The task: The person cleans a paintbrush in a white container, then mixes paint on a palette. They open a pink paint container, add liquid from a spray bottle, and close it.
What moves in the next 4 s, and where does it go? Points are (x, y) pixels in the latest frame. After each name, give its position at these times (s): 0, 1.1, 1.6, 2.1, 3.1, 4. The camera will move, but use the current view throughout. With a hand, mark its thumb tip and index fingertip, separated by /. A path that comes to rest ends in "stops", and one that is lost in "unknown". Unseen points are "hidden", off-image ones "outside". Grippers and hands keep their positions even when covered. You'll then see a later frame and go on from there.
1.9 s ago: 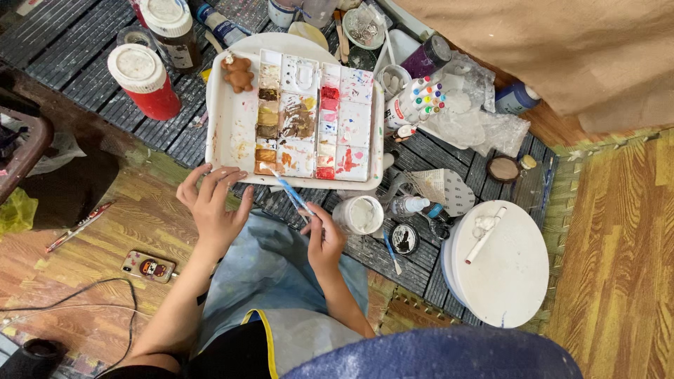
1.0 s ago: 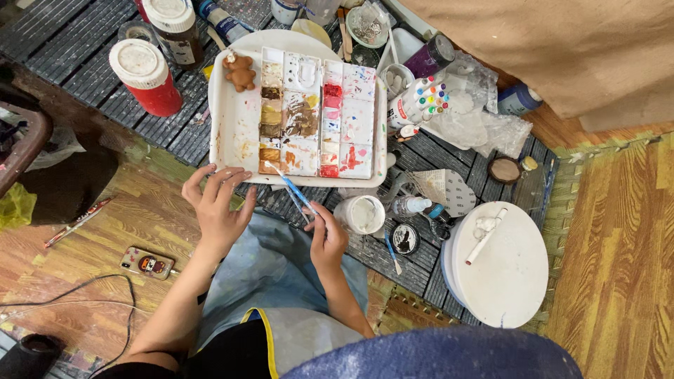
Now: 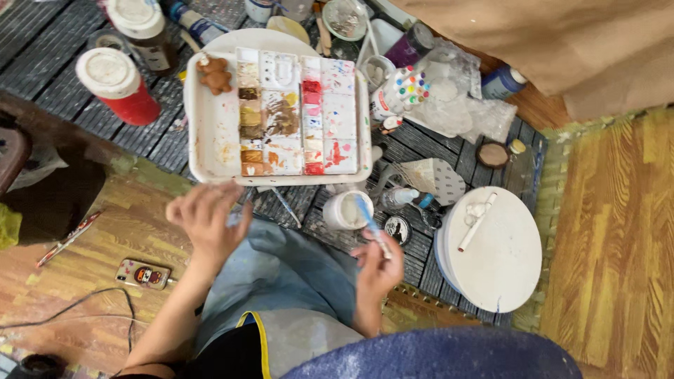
blue-handled paintbrush: (370, 221) (384, 237) (384, 239) (379, 237) (395, 244) (372, 237)
left hand: (249, 201)/(242, 192) (335, 231)/(345, 194) (333, 229)/(351, 200) (333, 230)/(338, 192) (331, 230)/(339, 194) (330, 228)/(335, 190)
right hand: (374, 244)/(380, 232) (403, 255)/(400, 246) (407, 256)/(398, 246) (407, 256)/(397, 246) (427, 255)/(418, 253) (389, 251)/(385, 244)

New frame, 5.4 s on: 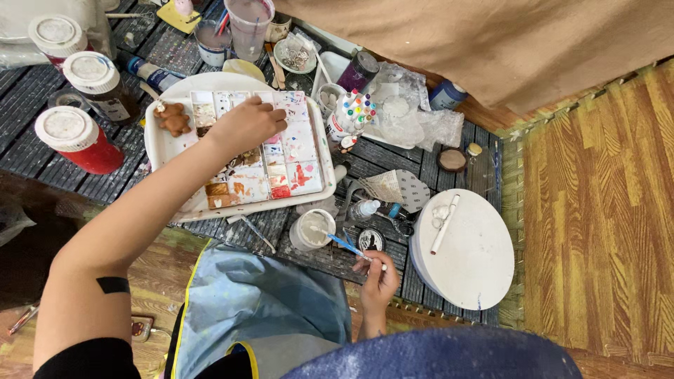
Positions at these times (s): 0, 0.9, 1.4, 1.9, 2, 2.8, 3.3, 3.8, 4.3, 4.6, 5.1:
blue-handled paintbrush: (349, 246) (348, 248) (329, 228) (335, 229) (337, 227) (311, 148) (304, 149) (307, 143) (305, 146) stops
left hand: (267, 129)/(273, 128) (280, 163)/(262, 155) (311, 257)/(300, 210) (306, 251)/(291, 212) (304, 251)/(290, 211) stops
right hand: (375, 259)/(366, 254) (372, 259)/(366, 254) (331, 226)/(334, 224) (357, 221)/(349, 225) (363, 220)/(354, 224) (333, 154)/(328, 151) (324, 156)/(322, 151) (327, 154)/(325, 148) (326, 154)/(323, 150) (325, 157)/(322, 152) (325, 162)/(323, 155)

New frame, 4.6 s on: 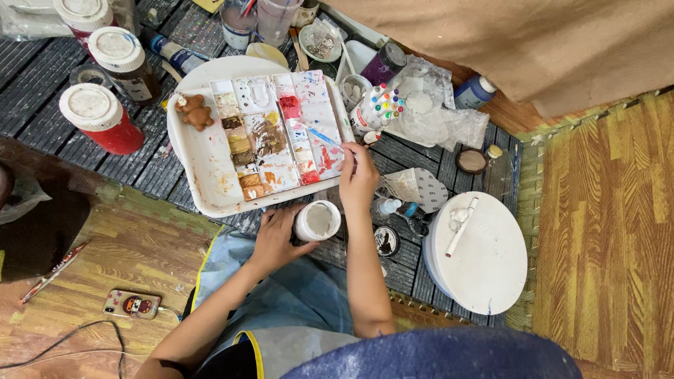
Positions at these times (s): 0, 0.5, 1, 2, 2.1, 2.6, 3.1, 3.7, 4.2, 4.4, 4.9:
blue-handled paintbrush: (326, 139) (328, 142) (353, 171) (337, 227) (343, 224) (336, 151) (326, 144) (327, 143) (330, 144) (342, 164) (329, 154)
left hand: (316, 244)/(302, 205) (317, 243)/(302, 205) (311, 245)/(300, 208) (304, 236)/(289, 200) (305, 236)/(289, 201) (308, 237)/(290, 201) (309, 237)/(291, 202) (309, 237)/(290, 201) (309, 237)/(290, 202) (310, 239)/(291, 202) (301, 238)/(285, 202)
right hand: (348, 151)/(345, 146) (347, 156)/(347, 148) (370, 186)/(369, 179) (356, 231)/(356, 230) (371, 228)/(368, 227) (358, 163)/(358, 157) (344, 152)/(345, 147) (344, 154)/(346, 149) (351, 159)/(352, 152) (368, 179)/(366, 171) (341, 168)/(344, 160)

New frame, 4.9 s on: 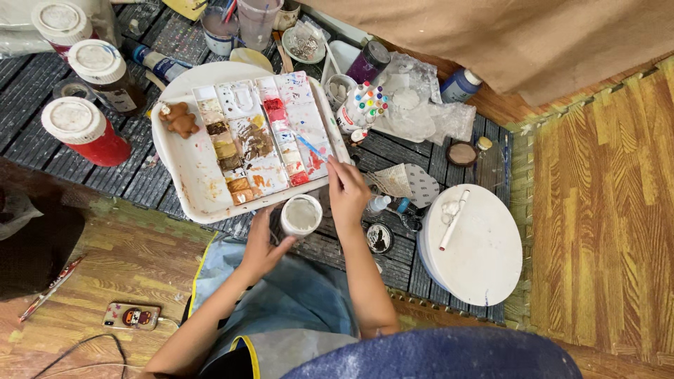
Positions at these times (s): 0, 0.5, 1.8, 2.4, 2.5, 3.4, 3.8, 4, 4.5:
blue-handled paintbrush: (316, 152) (304, 158) (317, 154) (317, 141) (319, 139) (312, 136) (376, 139) (388, 191) (345, 241)
left hand: (294, 237)/(276, 202) (258, 207)/(266, 210) (256, 207)/(264, 219) (256, 206)/(269, 208) (255, 207)/(270, 206) (254, 207)/(268, 205) (259, 214)/(270, 215) (282, 233)/(288, 234) (343, 254)/(343, 247)
right hand: (329, 165)/(331, 157) (314, 174)/(317, 168) (339, 162)/(333, 161) (346, 147)/(338, 146) (344, 146)/(339, 144) (332, 142)/(330, 135) (395, 161)/(391, 154) (410, 213)/(409, 210) (369, 259)/(374, 255)

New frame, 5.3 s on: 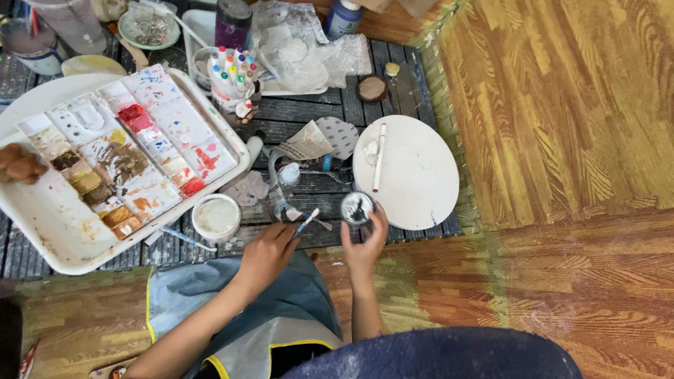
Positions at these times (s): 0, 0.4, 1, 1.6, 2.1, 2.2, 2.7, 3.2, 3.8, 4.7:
blue-handled paintbrush: (301, 226) (327, 219) (307, 215) stops
white paint jar: (217, 219) (217, 219) (217, 219) (215, 224) (228, 233) (222, 247) (212, 282) (225, 261) (218, 248) (202, 285)
black jar lid: (357, 207) (377, 222) (356, 218) (250, 223) (236, 232) (232, 246) (216, 265) (237, 280) (252, 237) (228, 260)
left hand: (297, 241)/(295, 228) (314, 226)/(315, 216) (295, 251)/(299, 230) (230, 243)/(191, 213) (240, 250)/(218, 213) (233, 265)/(214, 223) (185, 299)/(202, 245) (204, 245)/(227, 245) (221, 257)/(202, 229) (204, 311)/(169, 286)
right hand: (343, 222)/(371, 209) (362, 234)/(390, 229) (344, 233)/(371, 222) (240, 245)/(253, 205) (217, 246)/(228, 222) (213, 263)/(218, 238) (207, 291)/(201, 262) (224, 290)/(220, 281) (236, 236)/(231, 232) (225, 267)/(219, 236)

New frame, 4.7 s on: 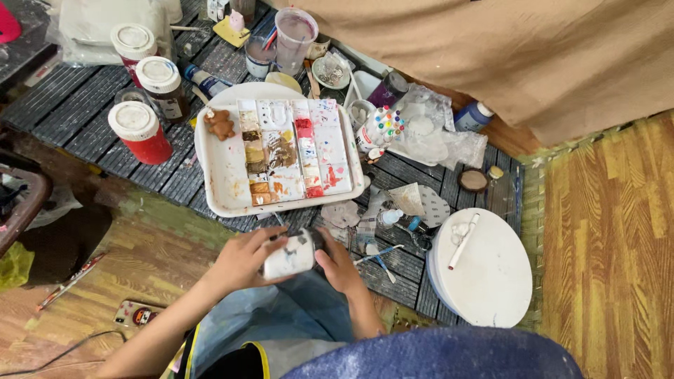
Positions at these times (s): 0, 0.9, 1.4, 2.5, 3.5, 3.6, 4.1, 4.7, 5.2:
white paint jar: (290, 257) (239, 255) (171, 180) (188, 159) stops
black jar lid: (315, 248) (268, 248) (167, 166) (186, 150) stops
white tray with paint palette: (279, 155) (279, 155) (279, 155) (279, 155) (280, 150) (282, 146) (284, 152) (282, 139) (282, 139)
small pink paint container: hidden hidden hidden hidden hidden hidden hidden (327, 195) (335, 246)
left hand: (286, 276)/(282, 240) (244, 274)/(228, 235) (197, 183)/(148, 166) (214, 204)/(211, 200) (216, 186)/(223, 181) (223, 185)/(230, 181) (220, 184)/(225, 176) (234, 204)/(244, 207) (338, 256)/(334, 251)
right hand: (312, 252)/(315, 227) (256, 271)/(263, 220) (282, 247)/(281, 235) (324, 217)/(319, 212) (317, 220)/(318, 207) (308, 225)/(310, 214) (348, 183)/(356, 167) (327, 205)/(336, 191) (354, 235)/(351, 237)

